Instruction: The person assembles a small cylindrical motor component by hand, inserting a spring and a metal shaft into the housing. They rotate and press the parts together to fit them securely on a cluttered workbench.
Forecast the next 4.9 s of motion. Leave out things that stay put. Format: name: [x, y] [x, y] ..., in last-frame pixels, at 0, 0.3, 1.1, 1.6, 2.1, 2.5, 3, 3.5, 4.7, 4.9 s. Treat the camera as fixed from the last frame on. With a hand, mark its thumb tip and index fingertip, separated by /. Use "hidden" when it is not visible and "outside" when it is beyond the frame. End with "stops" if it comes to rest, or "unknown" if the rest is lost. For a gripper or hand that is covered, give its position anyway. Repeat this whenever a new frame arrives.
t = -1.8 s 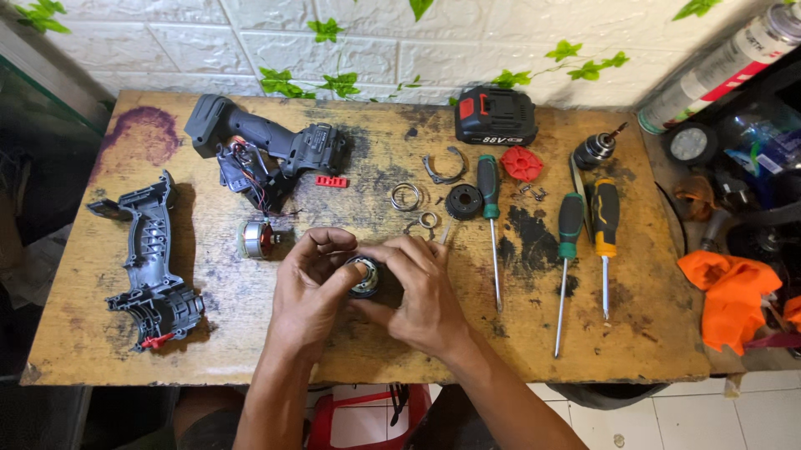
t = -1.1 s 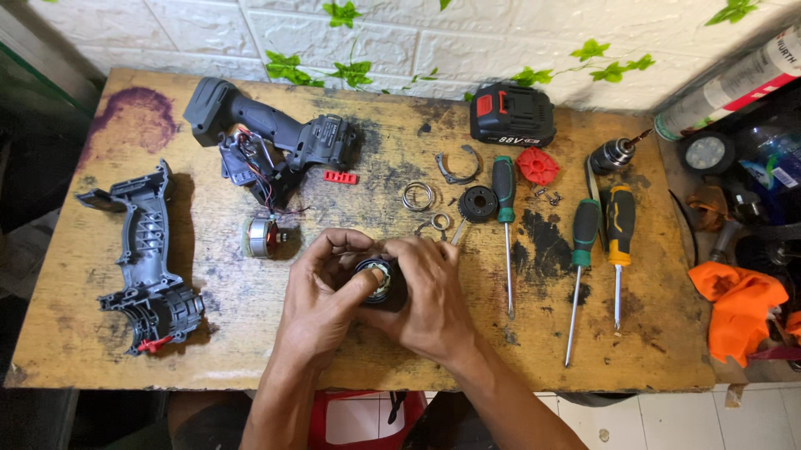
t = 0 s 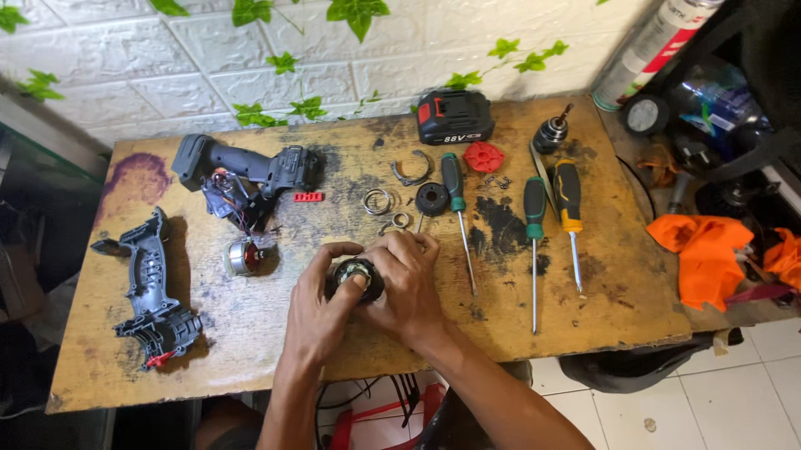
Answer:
cylindrical drill gearbox with black ring and metal shaft: [355, 280] [356, 279] [333, 272] stops
left hand: [362, 279]/[360, 246] [339, 277]/[345, 245] [289, 250]/[336, 243] [298, 250]/[340, 248] [298, 251]/[334, 260] [298, 248]/[333, 259] [300, 248]/[337, 259] [300, 249]/[339, 258] [297, 246]/[342, 248] [299, 247]/[341, 246]
right hand: [353, 280]/[365, 272] [345, 289]/[364, 270] [321, 291]/[321, 246] [320, 295]/[321, 250] [344, 272]/[326, 251] [346, 266]/[324, 250] [345, 269]/[325, 248] [346, 269]/[324, 248] [320, 287]/[324, 249] [319, 292]/[325, 247]

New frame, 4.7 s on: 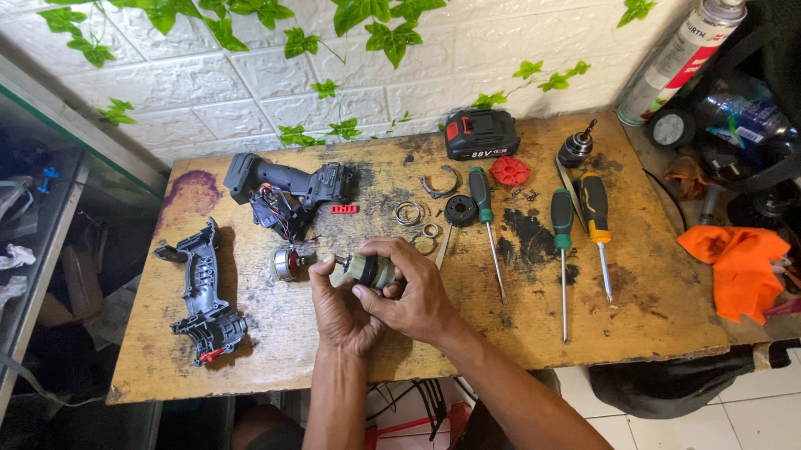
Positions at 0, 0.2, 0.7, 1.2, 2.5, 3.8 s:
cylindrical drill gearbox with black ring and metal shaft: [369, 270] [367, 271] [386, 290] [384, 284] [358, 268] [364, 263]
left hand: [333, 252]/[374, 255] [335, 253]/[373, 253] [371, 263]/[393, 265] [372, 256]/[392, 258] [363, 280]/[354, 239] [370, 279]/[349, 239]
right hand: [355, 288]/[359, 253] [354, 293]/[361, 251] [374, 276]/[367, 259] [371, 264]/[358, 252] [355, 311]/[342, 233] [350, 295]/[350, 232]

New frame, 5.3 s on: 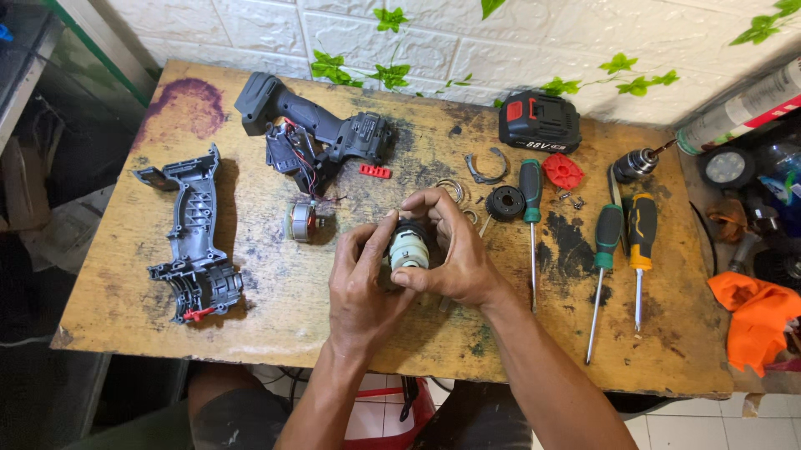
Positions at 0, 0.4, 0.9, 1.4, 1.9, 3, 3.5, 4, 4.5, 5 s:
right hand: [397, 284]/[409, 207] [398, 285]/[408, 208] [398, 287]/[406, 210] [397, 287]/[406, 210] [398, 285]/[406, 209] [396, 289]/[402, 212] [400, 288]/[404, 212] [420, 280]/[404, 212] [416, 283]/[405, 212] [409, 291]/[404, 216]

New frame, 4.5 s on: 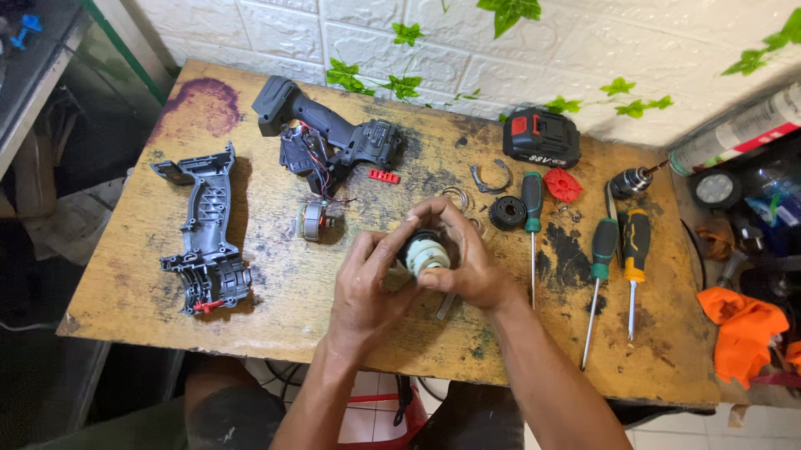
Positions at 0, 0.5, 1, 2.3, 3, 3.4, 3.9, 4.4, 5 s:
cylindrical drill gearbox with black ring and metal shaft: [425, 254] [423, 256] [425, 259] [410, 249] [408, 253] [410, 252] [412, 252] [405, 254] [406, 256]
left hand: [423, 272]/[413, 216] [422, 274]/[413, 222] [428, 280]/[413, 225] [395, 249]/[390, 226] [385, 236]/[389, 230] [389, 235]/[393, 232] [391, 242]/[392, 232] [394, 259]/[381, 236] [394, 261]/[383, 242]
right hand: [420, 283]/[411, 214] [414, 290]/[411, 218] [418, 292]/[414, 217] [387, 283]/[412, 213] [394, 290]/[409, 223] [392, 285]/[412, 222] [396, 284]/[415, 222] [387, 281]/[412, 226] [389, 283]/[412, 231]

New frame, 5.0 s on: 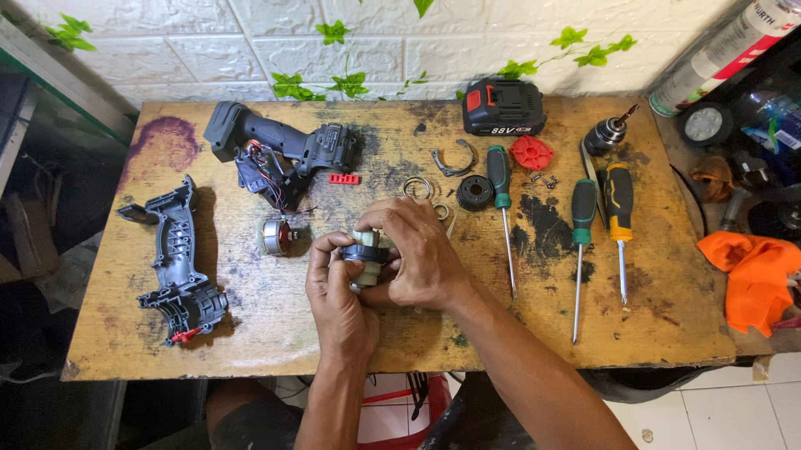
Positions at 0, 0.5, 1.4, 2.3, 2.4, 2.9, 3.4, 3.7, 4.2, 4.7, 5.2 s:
cylindrical drill gearbox with black ring and metal shaft: [365, 256] [364, 258] [364, 258] [353, 260] [356, 263] [354, 261] [356, 261] [355, 263] [347, 277] [348, 282] [348, 287]
left hand: [358, 262]/[345, 245] [340, 238]/[337, 236] [371, 287]/[363, 241] [377, 275]/[352, 260] [377, 277]/[353, 260] [378, 276]/[355, 258] [376, 275]/[353, 259] [377, 277]/[353, 261] [378, 287]/[352, 281] [372, 293]/[350, 286] [373, 301]/[347, 303]
right hand: [350, 286]/[359, 231] [346, 294]/[357, 232] [349, 294]/[360, 233] [363, 269]/[351, 238] [367, 269]/[352, 235] [372, 269]/[353, 236] [372, 271]/[353, 236] [373, 270]/[353, 237] [379, 281]/[348, 256] [374, 275]/[344, 264] [374, 300]/[347, 284]

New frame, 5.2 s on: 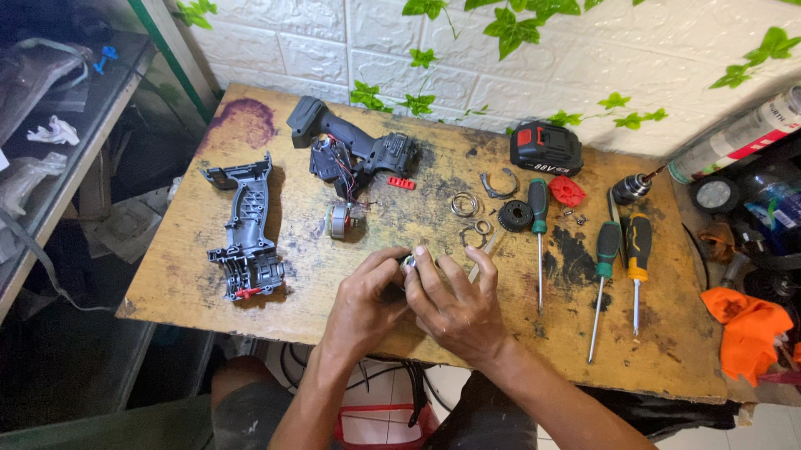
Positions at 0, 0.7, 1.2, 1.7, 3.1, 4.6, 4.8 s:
cylindrical drill gearbox with black ring and metal shaft: [403, 278] [402, 282] [407, 285] [413, 281] [415, 275] [427, 278] [430, 277]
left hand: [421, 295]/[400, 292] [410, 272]/[416, 257] [412, 268]/[413, 268] [416, 263]/[407, 270] [421, 267]/[405, 227] [430, 289]/[417, 248] [436, 291]/[424, 253]
right hand: [425, 293]/[407, 273] [413, 295]/[412, 283] [388, 314]/[411, 294] [407, 307]/[426, 272] [401, 302]/[417, 253] [421, 288]/[432, 258] [428, 289]/[435, 259]

